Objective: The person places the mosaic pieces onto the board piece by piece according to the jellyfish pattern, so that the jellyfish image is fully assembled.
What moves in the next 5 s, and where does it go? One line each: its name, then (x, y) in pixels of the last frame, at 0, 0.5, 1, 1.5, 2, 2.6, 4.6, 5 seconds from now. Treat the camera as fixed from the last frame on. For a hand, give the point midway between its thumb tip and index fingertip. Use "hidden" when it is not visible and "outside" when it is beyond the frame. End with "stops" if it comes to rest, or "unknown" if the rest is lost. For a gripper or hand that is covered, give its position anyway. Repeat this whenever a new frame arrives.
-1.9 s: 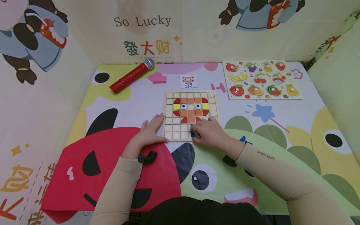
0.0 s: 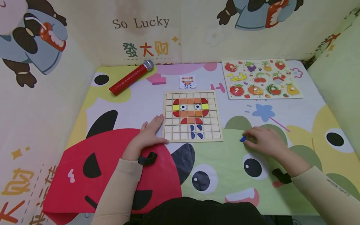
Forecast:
blue semicircle mosaic piece: (243, 139) (241, 136) (241, 135) (237, 128) (204, 124) (187, 124) (184, 129) (184, 128)
right hand: (247, 140) (244, 137) (243, 137) (236, 130) (203, 127) (186, 127) (183, 132) (213, 125)

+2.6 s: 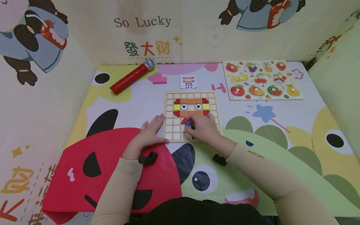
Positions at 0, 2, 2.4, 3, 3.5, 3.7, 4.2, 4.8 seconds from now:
blue semicircle mosaic piece: (249, 144) (249, 144) (249, 144) (249, 144) (250, 141) (250, 140) (243, 137) (235, 132)
right hand: (186, 127) (184, 131) (214, 125) (247, 142) (248, 139) (249, 141) (246, 140) (238, 133)

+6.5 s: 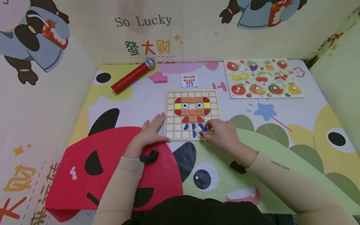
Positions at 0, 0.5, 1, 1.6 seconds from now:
blue semicircle mosaic piece: (205, 129) (191, 132) (188, 133) hidden
right hand: (205, 132) (190, 133) (187, 135) unknown

